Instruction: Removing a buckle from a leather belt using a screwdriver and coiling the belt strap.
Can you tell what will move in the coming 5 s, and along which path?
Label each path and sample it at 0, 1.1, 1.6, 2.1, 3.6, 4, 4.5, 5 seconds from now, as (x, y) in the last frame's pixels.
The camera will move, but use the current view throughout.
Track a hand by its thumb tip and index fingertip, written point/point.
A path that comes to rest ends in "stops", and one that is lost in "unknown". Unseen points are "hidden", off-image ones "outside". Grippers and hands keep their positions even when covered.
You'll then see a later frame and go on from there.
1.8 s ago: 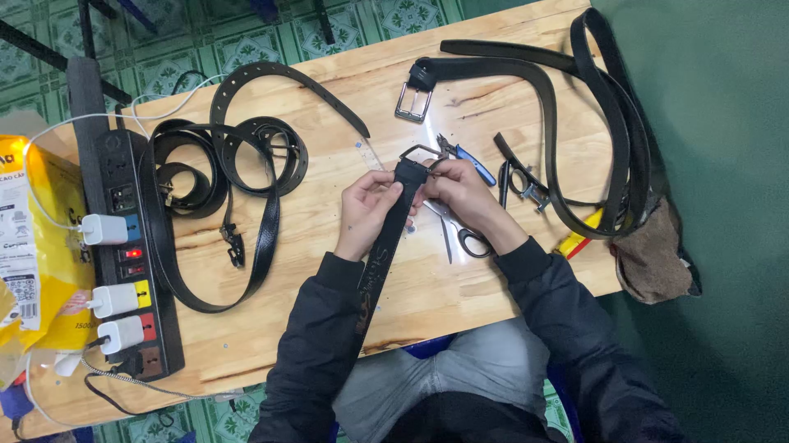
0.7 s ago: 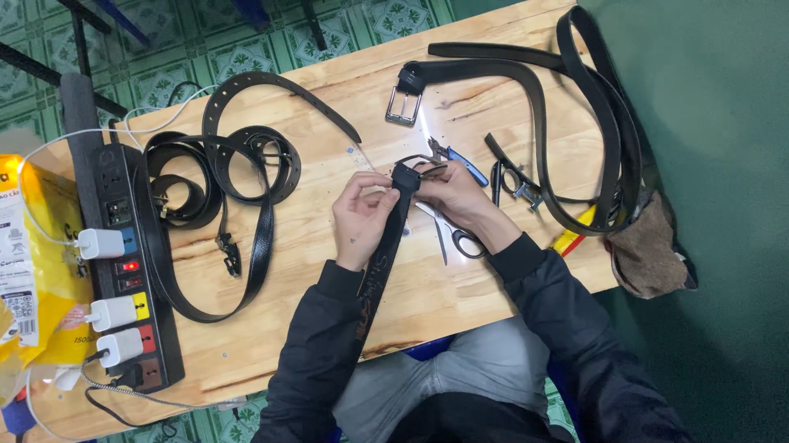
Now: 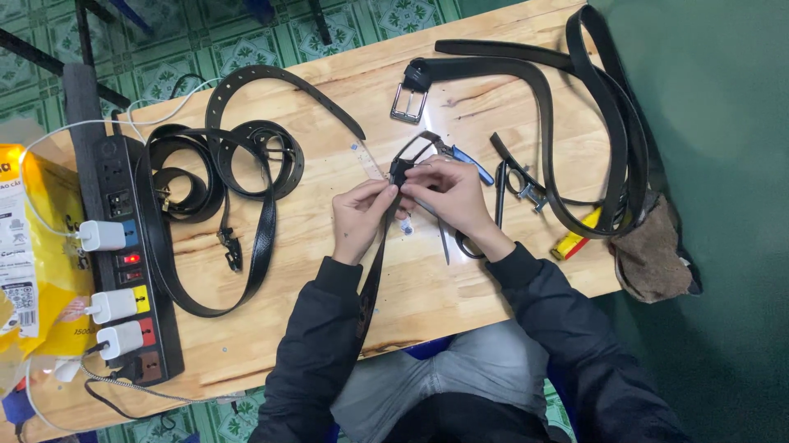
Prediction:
right hand: (403, 190)/(407, 172) (409, 182)/(407, 181) (410, 179)/(410, 176) (410, 177)/(416, 165) (401, 187)/(397, 180) (402, 187)/(398, 179) (404, 188)/(399, 183) (402, 183)/(399, 185)

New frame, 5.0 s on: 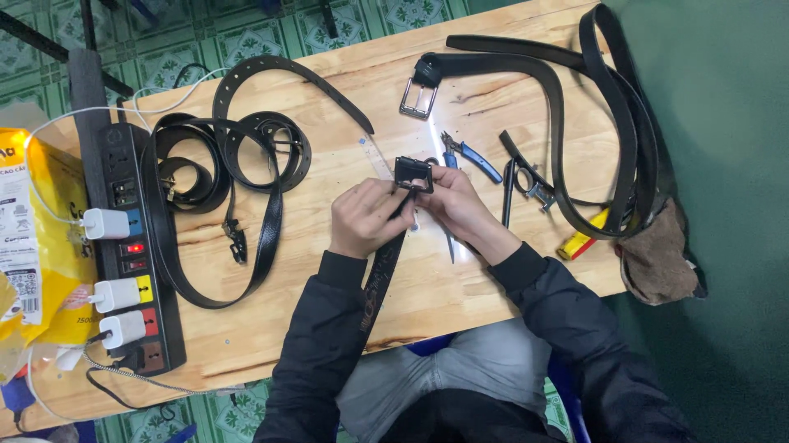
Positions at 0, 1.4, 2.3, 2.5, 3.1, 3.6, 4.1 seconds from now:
black leather belt with lettering and metal buckle: (387, 253) (389, 251) (358, 242) (360, 244) stops
left hand: (410, 197)/(406, 192) (403, 182)/(403, 186) (352, 165)/(354, 171) stops
right hand: (411, 180)/(407, 183) (409, 185)/(414, 183) (455, 142)/(461, 144) (449, 145)/(456, 149) (426, 172)/(432, 170) (428, 173)/(436, 173) (549, 262)/(574, 253)

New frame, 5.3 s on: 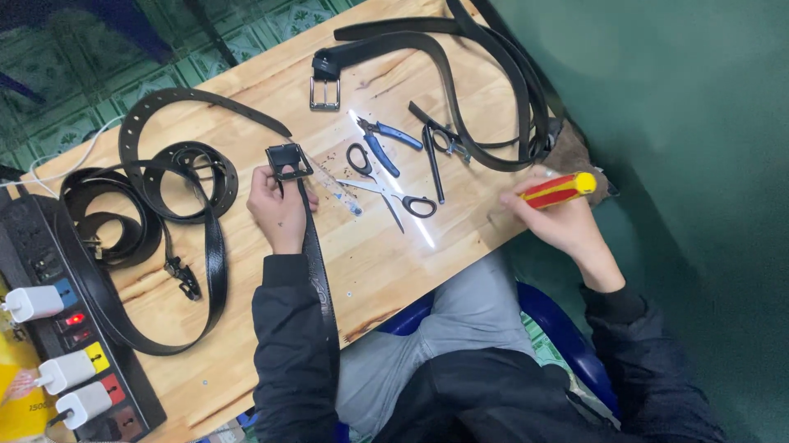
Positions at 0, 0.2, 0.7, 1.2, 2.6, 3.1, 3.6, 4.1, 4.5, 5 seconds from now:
yellow and red screwdriver: (542, 194) (531, 179) (474, 146) (477, 143) (407, 119) (394, 128) (388, 130) (383, 135) stops
left hand: (286, 166)/(292, 172) (286, 164)/(289, 171) (285, 163)/(288, 171) (296, 166)/(287, 166) (321, 172)/(318, 151) (331, 167)/(324, 157) (314, 165)/(311, 155) (307, 164)/(308, 153) (305, 163)/(308, 152) (293, 163)/(300, 151)
right hand: (505, 194)/(507, 201) (485, 165)/(487, 166) (444, 134)/(443, 135) (442, 133)/(443, 131) (391, 108)/(393, 120) (373, 120)/(375, 133) (370, 119)/(369, 131) (371, 122)/(369, 131) (370, 125)/(367, 134) (352, 152)/(354, 144)

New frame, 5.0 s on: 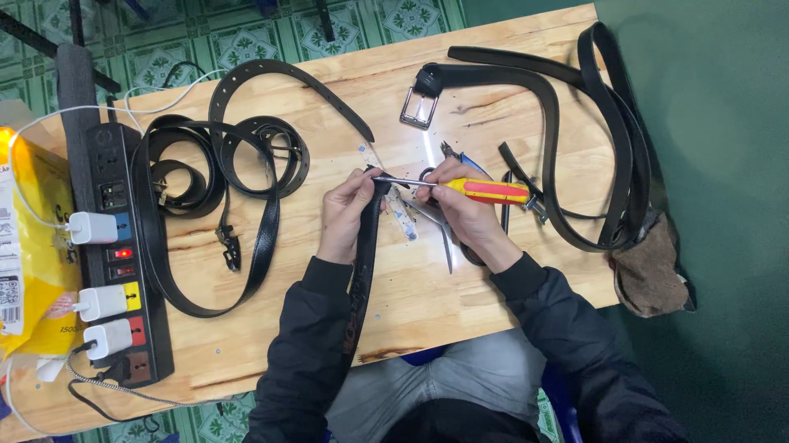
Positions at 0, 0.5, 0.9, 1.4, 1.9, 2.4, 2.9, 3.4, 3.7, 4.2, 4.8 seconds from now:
black leather belt with lettering and metal buckle: (365, 255) (366, 255) (371, 256) (372, 257) (372, 257) (372, 256) (371, 257) (370, 255) (370, 256) (370, 257) (368, 281)
yellow and red screwdriver: (467, 188) (470, 188) (492, 187) (487, 208) (480, 213) (465, 200) (453, 197) (456, 195) (455, 197) (457, 195) (459, 254)
left hand: (370, 179)/(379, 168) (375, 180)/(383, 169) (402, 205)/(396, 172) (401, 208)/(396, 178) (401, 208)/(398, 179) (397, 206)/(397, 176) (398, 207)/(397, 176) (395, 205)/(392, 176) (395, 205)/(392, 177) (394, 204)/(387, 172) (396, 217)/(394, 191)
right hand: (433, 189)/(438, 182) (436, 185)/(440, 179) (467, 166)/(468, 168) (447, 189)/(453, 192) (439, 192)/(446, 195) (435, 223)/(453, 171) (428, 204)/(457, 177) (477, 205)/(503, 177) (490, 214)/(500, 184) (477, 197)/(498, 170) (485, 264)/(462, 264)

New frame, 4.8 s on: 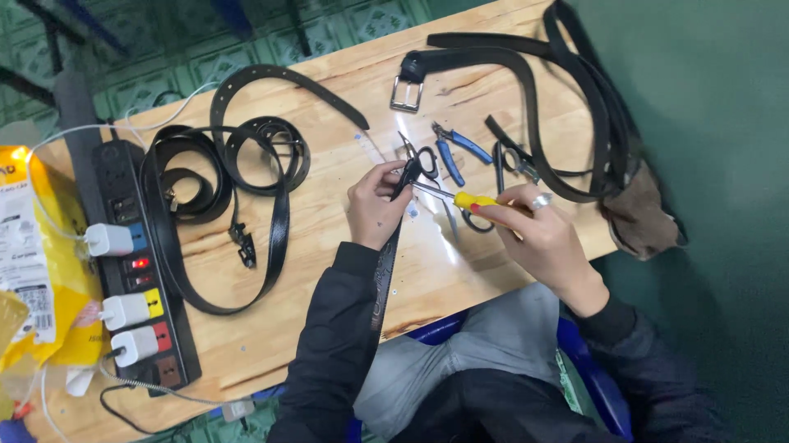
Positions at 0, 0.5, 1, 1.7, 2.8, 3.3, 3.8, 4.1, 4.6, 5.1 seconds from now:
yellow and red screwdriver: (473, 203) (472, 217) (474, 223) (470, 213) (470, 213) (470, 213) (468, 214) (467, 212) (467, 215) (464, 207)
right hand: (498, 209)/(478, 210) (478, 235)/(485, 213) (470, 228)/(476, 222) (476, 226)/(481, 211) (471, 227)/(478, 206) (468, 223)/(478, 210) (468, 235)/(477, 206) (475, 220)/(471, 201) (467, 237)/(469, 199) (470, 229)/(470, 190)

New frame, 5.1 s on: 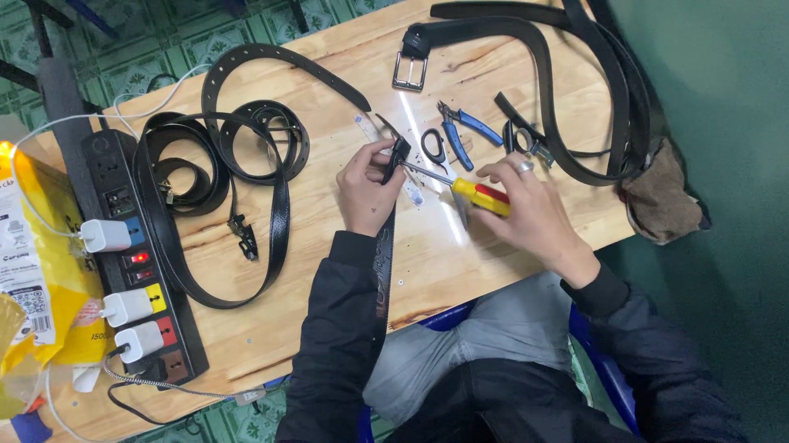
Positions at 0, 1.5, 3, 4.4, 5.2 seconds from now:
right hand: (479, 214)/(478, 174) (486, 197)/(489, 173) (476, 200)/(476, 187) (476, 192)/(458, 191) (454, 209)/(451, 209)

